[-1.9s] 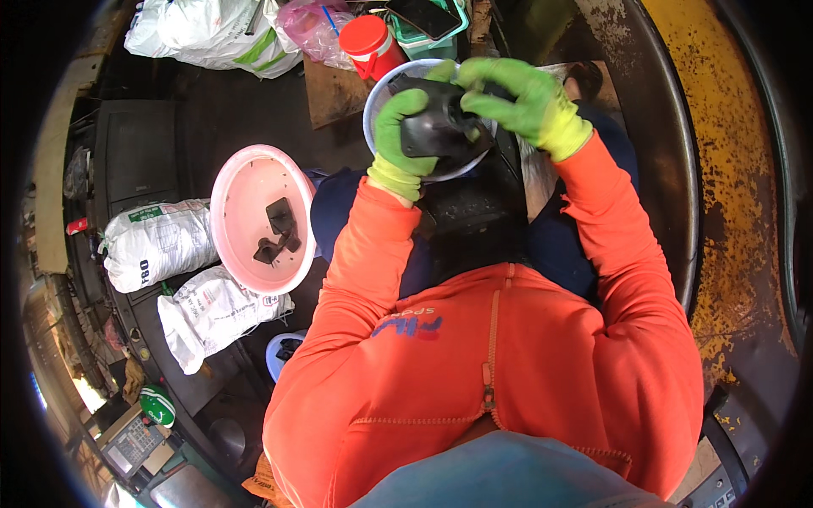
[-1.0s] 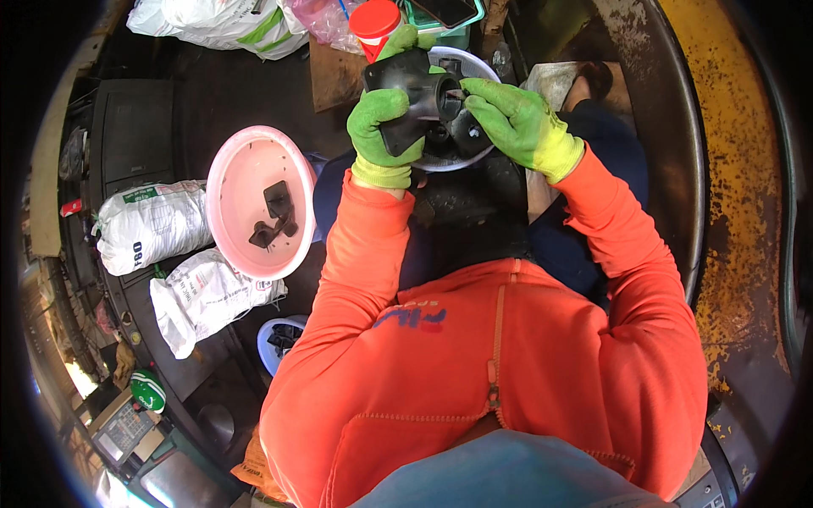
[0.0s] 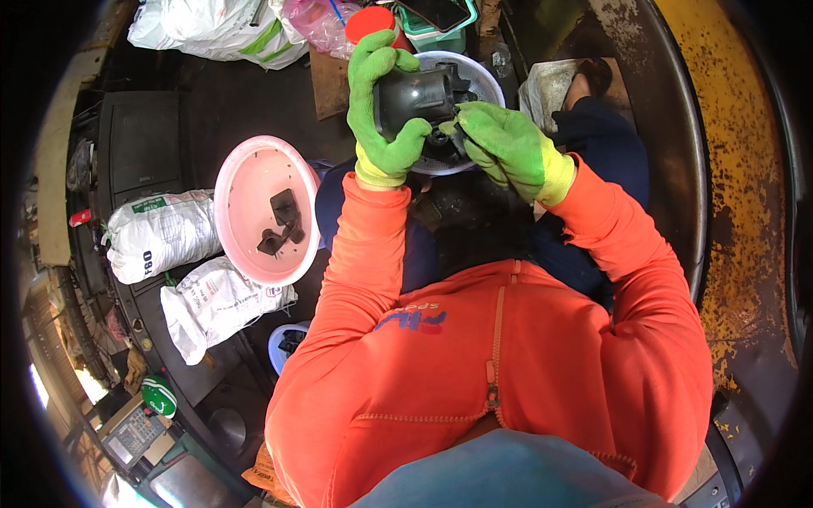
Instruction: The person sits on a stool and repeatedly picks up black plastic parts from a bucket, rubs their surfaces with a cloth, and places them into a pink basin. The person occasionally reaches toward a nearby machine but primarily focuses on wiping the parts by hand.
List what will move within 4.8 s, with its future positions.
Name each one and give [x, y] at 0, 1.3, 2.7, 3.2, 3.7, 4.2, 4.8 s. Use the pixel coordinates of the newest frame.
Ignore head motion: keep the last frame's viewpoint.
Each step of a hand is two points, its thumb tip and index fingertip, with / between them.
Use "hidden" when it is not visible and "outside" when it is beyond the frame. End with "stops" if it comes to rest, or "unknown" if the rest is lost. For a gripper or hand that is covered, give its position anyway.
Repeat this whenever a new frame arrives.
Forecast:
small black-handled trimming knife: [473, 137] [474, 160] hidden hidden hidden hidden outside
left hand: [434, 127]/[394, 55] [264, 313]/[257, 301] [476, 143]/[484, 143] [436, 150]/[447, 155] [433, 112]/[445, 123] [484, 130]/[486, 141] outside/[586, 17]
right hand: [465, 116]/[446, 133] [454, 129]/[443, 110] unknown

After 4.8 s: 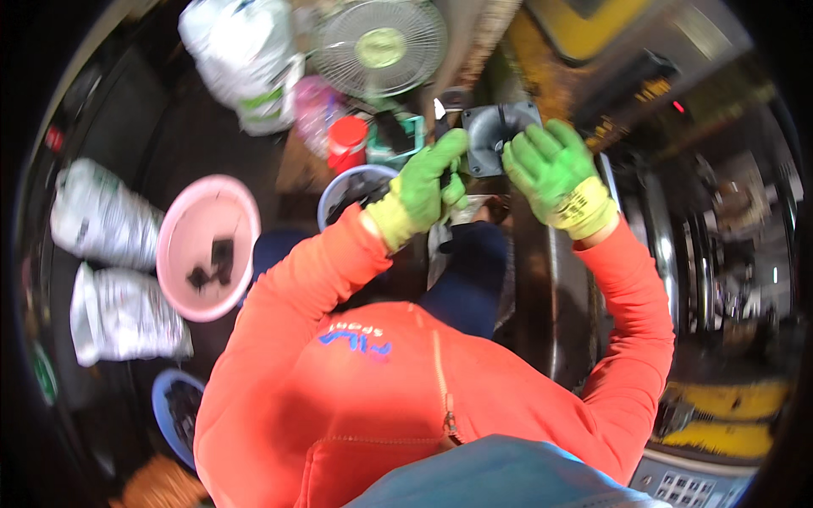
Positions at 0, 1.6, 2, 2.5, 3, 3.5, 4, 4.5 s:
black plastic flanged part with sprue: [499, 137] [235, 235] stops
yellow sliding machine door with window: [610, 44] [657, 115] [697, 201] [620, 219] stops
left hand: [456, 136]/[473, 158] [384, 233]/[389, 241] [391, 248]/[390, 259] [382, 248]/[381, 258] [377, 259]/[375, 267] [371, 258]/[366, 265] stops
right hand: [523, 176]/[511, 151] [596, 269]/[638, 278] [679, 229]/[718, 216] [706, 320]/[732, 312] [718, 299]/[751, 307] [712, 296]/[745, 302] [713, 293]/[744, 299] [712, 289]/[744, 299]

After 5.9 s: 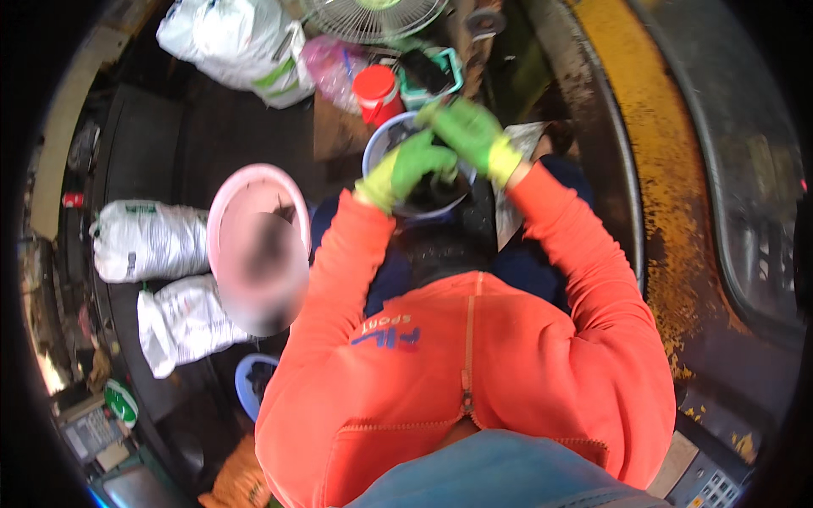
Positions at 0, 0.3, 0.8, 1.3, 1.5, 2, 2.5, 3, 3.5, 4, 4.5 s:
black plastic flanged part: [443, 188] [443, 188] [453, 189] [445, 165] [432, 126] [435, 122] [412, 123] [428, 137] [421, 160] [443, 125] [428, 144]
small black-handled trimming knife: [429, 124] [496, 101] [485, 110] [493, 102] [486, 106] [475, 159] [473, 152] hidden hidden hidden hidden
left hand: [444, 159]/[451, 153] [399, 138]/[395, 135] [458, 210]/[476, 186] [451, 161]/[449, 150] [412, 118]/[421, 105] [419, 133]/[425, 99] [433, 128]/[410, 103] [447, 143]/[425, 115] [445, 173]/[445, 143] [445, 154]/[439, 101] [450, 157]/[438, 125]
right hand: [437, 125]/[430, 114] [489, 82]/[483, 81] [478, 90]/[473, 86] [478, 96]/[482, 92] [468, 107]/[471, 105] [472, 96]/[456, 105] [454, 119]/[444, 121] [422, 148]/[424, 129] [439, 198]/[420, 157] [436, 152]/[434, 117] [431, 172]/[422, 145]

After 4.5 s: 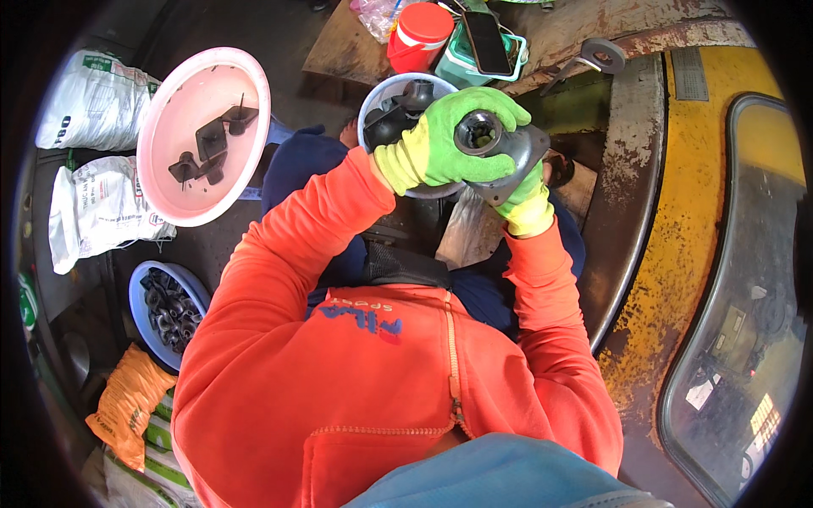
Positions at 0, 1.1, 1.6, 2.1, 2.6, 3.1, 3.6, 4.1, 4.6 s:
black plastic flanged part: [495, 149] [499, 157] [486, 182] [499, 153] [501, 163] [483, 177] [499, 141] [488, 167] [466, 217]
left hand: [500, 169]/[512, 130] [500, 179]/[522, 141] [484, 211]/[510, 179] [479, 187]/[527, 134] [512, 188]/[518, 140] [487, 209]/[510, 176] [510, 162]/[516, 118] [495, 189]/[511, 149] [449, 247]/[497, 227]
right hand: [457, 164]/[465, 129] [462, 163]/[465, 126] [455, 212]/[454, 157] [460, 172]/[472, 128] [462, 182]/[481, 128] [445, 213]/[453, 148] [509, 148]/[509, 108] [447, 193]/[452, 139] [440, 229]/[441, 183]

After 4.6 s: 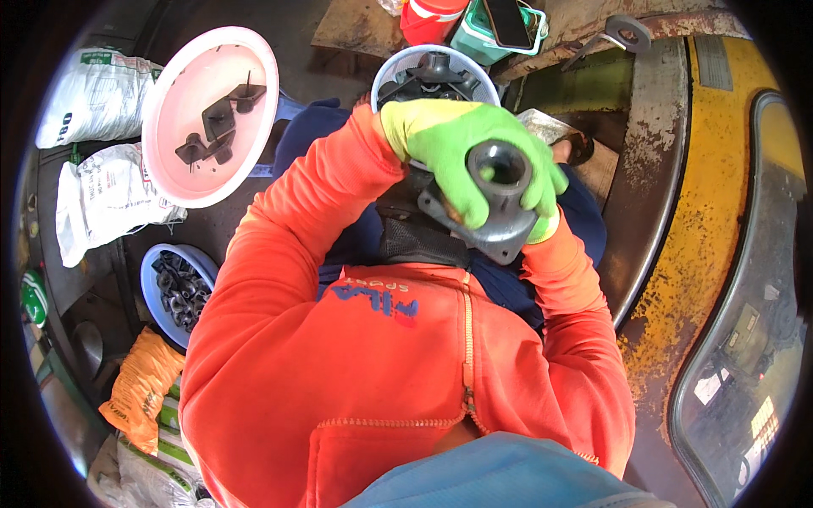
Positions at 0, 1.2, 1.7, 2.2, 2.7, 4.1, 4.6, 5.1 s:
black plastic flanged part: [489, 194] [493, 210] [523, 141] [505, 188] [482, 109] [484, 92] [463, 86] [471, 72]
small black-handled trimming knife: hidden hidden hidden hidden [521, 152] [544, 101] [514, 100] [504, 101]
left hand: [471, 226]/[521, 207] [471, 246]/[520, 228] [524, 169]/[543, 123] [494, 220]/[533, 193] [483, 131]/[505, 102] [469, 39]/[520, 62] [462, 42]/[497, 51] [459, 60]/[491, 28]
right hand: [459, 206]/[460, 157] [460, 209]/[476, 142] [476, 134]/[487, 95] [477, 215]/[465, 162] [549, 97]/[513, 95] [549, 94]/[556, 79] [516, 112]/[517, 88] [501, 114]/[497, 94]

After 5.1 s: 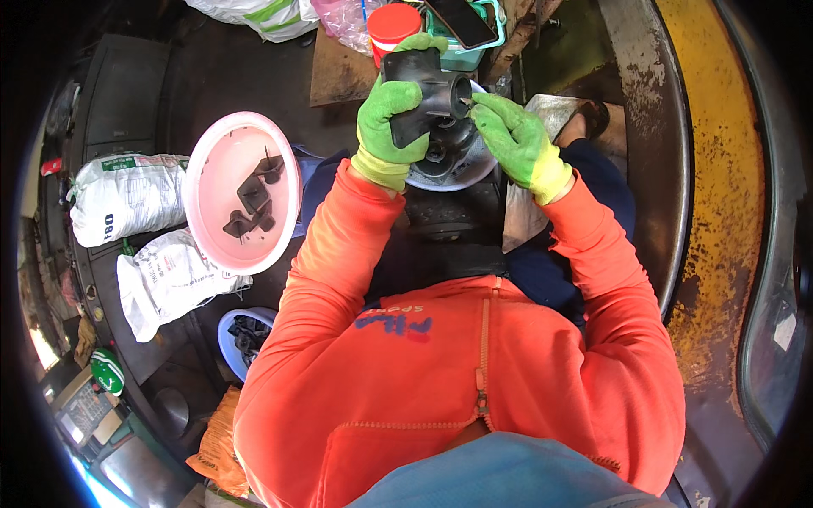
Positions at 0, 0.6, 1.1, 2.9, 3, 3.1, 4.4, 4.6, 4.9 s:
black plastic flanged part: [424, 94] [448, 94] [479, 106] [441, 104] [444, 99] [449, 102] [254, 237] [288, 311] hidden
small black-handled trimming knife: [474, 105] [504, 143] [534, 104] [486, 168] [490, 166] [493, 167] [516, 142] [520, 134] [529, 130]
left hand: [404, 90]/[426, 44] [454, 114]/[441, 55] [405, 73]/[459, 43] [444, 128]/[430, 50] [451, 125]/[431, 50] [459, 128]/[437, 57] [252, 257]/[246, 248] [290, 318]/[286, 319] [264, 326]/[262, 323]
right hand: [475, 119]/[465, 101] [499, 114]/[468, 134] [512, 108]/[503, 81] [474, 130]/[453, 139] [479, 129]/[458, 144] [483, 129]/[462, 146] [498, 81]/[481, 89] [501, 79]/[486, 86] [517, 82]/[500, 79]

